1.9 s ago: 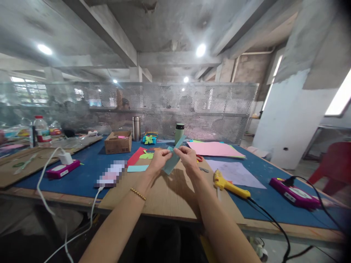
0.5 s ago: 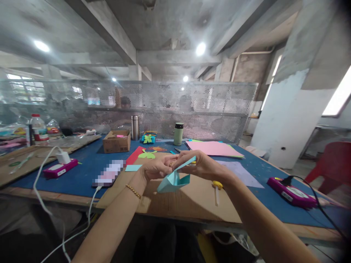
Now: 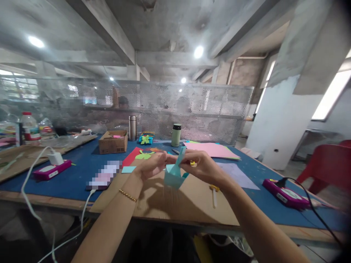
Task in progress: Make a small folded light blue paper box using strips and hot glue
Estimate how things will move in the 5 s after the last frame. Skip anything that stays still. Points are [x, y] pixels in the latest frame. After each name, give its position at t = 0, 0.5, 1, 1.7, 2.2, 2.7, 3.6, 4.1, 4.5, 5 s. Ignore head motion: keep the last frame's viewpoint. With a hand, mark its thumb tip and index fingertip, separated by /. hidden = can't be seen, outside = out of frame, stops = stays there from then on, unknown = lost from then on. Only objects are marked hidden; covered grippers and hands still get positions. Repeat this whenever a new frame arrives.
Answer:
light blue folded paper box: [175, 175] [170, 165] [172, 162] [164, 162] [166, 162] [165, 162] [160, 168] [160, 171] stops
yellow hot glue gun: [214, 188] [214, 188] [214, 188] [220, 185] [225, 175] [230, 176] stops
red and yellow handled scissors: [192, 163] [192, 163] [192, 163] [192, 163] [192, 163] [182, 157] [188, 171] [192, 172] stops
left hand: [169, 154]/[180, 164] [177, 159]/[173, 160] [173, 161]/[170, 160] [168, 158]/[167, 158] [168, 159]/[167, 159] [166, 156]/[165, 155] [164, 159]/[163, 158] [166, 160]/[163, 159] [168, 162]/[166, 159] [167, 163]/[166, 159]
right hand: [182, 165]/[179, 169] [177, 159]/[177, 164] [176, 159]/[176, 165] [227, 190]/[226, 189] [226, 169]/[224, 167] [183, 157]/[186, 157] [187, 176]/[185, 166] [189, 176]/[187, 168] stops

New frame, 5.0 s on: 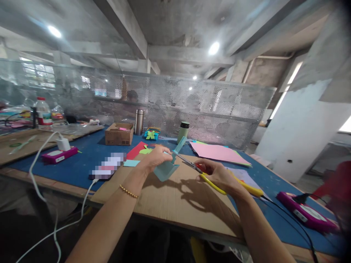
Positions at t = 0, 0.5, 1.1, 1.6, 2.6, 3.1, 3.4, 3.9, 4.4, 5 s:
light blue folded paper box: [166, 170] [166, 169] [170, 155] [167, 151] [161, 147] [164, 149] [165, 150] [167, 151] [172, 156] [172, 158]
red and yellow handled scissors: [203, 175] [204, 174] [194, 178] [197, 188] [195, 184] stops
short light blue paper offcut: hidden hidden [176, 163] [176, 163] [192, 118] [198, 98] [128, 120] hidden hidden hidden
left hand: [172, 161]/[172, 157] [172, 161]/[172, 158] [172, 151]/[169, 148] [165, 143]/[159, 141] [160, 138]/[155, 138] unknown
right hand: [194, 177]/[194, 169] [195, 177]/[196, 171] [191, 175]/[190, 175] [185, 172]/[190, 175] [173, 152]/[176, 150] [195, 101]/[190, 102] [143, 107]/[145, 105] [181, 133]/[181, 140] [177, 149]/[175, 151] [176, 154]/[175, 155]

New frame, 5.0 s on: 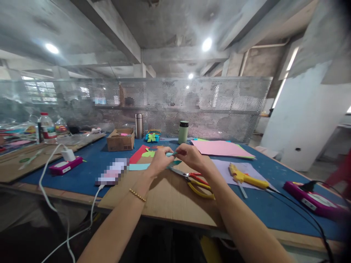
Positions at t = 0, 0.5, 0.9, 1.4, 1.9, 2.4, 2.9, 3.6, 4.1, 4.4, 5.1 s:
light blue folded paper box: [173, 159] [172, 156] [171, 159] [173, 160] [171, 158] [173, 161] [173, 161] [173, 161] [172, 163] stops
right hand: [177, 155]/[176, 155] [178, 152]/[178, 154] [178, 154]/[178, 156] [179, 155]/[177, 157] [174, 155]/[175, 157] [176, 157]/[176, 160] [176, 157]/[176, 161] [179, 159]/[178, 162] [179, 157]/[178, 160] [178, 157]/[177, 158] [176, 157]/[175, 159]

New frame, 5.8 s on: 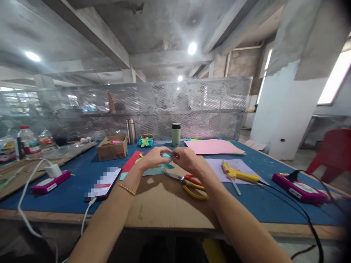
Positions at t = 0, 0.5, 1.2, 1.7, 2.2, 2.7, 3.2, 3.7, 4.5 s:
light blue folded paper box: [166, 159] [168, 161] [166, 160] [165, 163] [164, 160] [159, 162] stops
yellow hot glue gun: [237, 174] [237, 174] [237, 174] [233, 174] [209, 153] [182, 156] [177, 161] stops
left hand: [168, 160]/[172, 155] [167, 160]/[170, 158] [165, 161]/[168, 157] [164, 164]/[167, 161] [166, 160]/[166, 158] [161, 158]/[161, 157] stops
right hand: [176, 156]/[175, 159] [175, 157]/[173, 159] [184, 151]/[181, 150] [243, 179]/[242, 178] [214, 162]/[214, 165] [185, 162]/[184, 162] [183, 168]/[178, 165] [182, 164]/[178, 163] [183, 164]/[181, 164]

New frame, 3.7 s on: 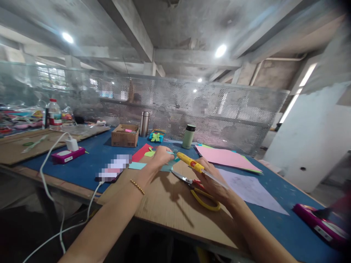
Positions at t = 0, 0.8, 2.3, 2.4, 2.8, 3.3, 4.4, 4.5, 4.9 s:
light blue folded paper box: [171, 161] [171, 161] [171, 161] [171, 161] [170, 160] [177, 158] [182, 164] stops
yellow hot glue gun: [191, 163] [192, 163] [192, 163] [192, 163] [212, 159] hidden [246, 192] stops
left hand: [174, 159]/[174, 158] [173, 159]/[174, 158] [173, 160]/[174, 158] [174, 159]/[174, 158] [173, 158]/[173, 157] [178, 159]/[179, 157] [178, 163]/[182, 162] stops
right hand: [195, 168]/[190, 166] [196, 168]/[193, 168] [196, 167]/[195, 169] [196, 167]/[196, 171] [213, 165]/[213, 166] unknown

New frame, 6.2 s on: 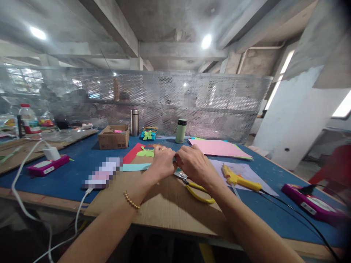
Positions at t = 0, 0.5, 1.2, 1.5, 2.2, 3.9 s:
light blue folded paper box: [175, 163] [174, 167] [174, 169] [173, 169] stops
left hand: [175, 162]/[175, 161] [175, 156]/[177, 158] [174, 156]/[176, 159] [172, 156]/[175, 159] [171, 155]/[174, 157] [171, 171]/[177, 166]
right hand: [180, 156]/[180, 162] [180, 157]/[181, 162] [179, 156]/[180, 161] [177, 156]/[178, 161] [178, 156]/[178, 160] [178, 168]/[176, 173]

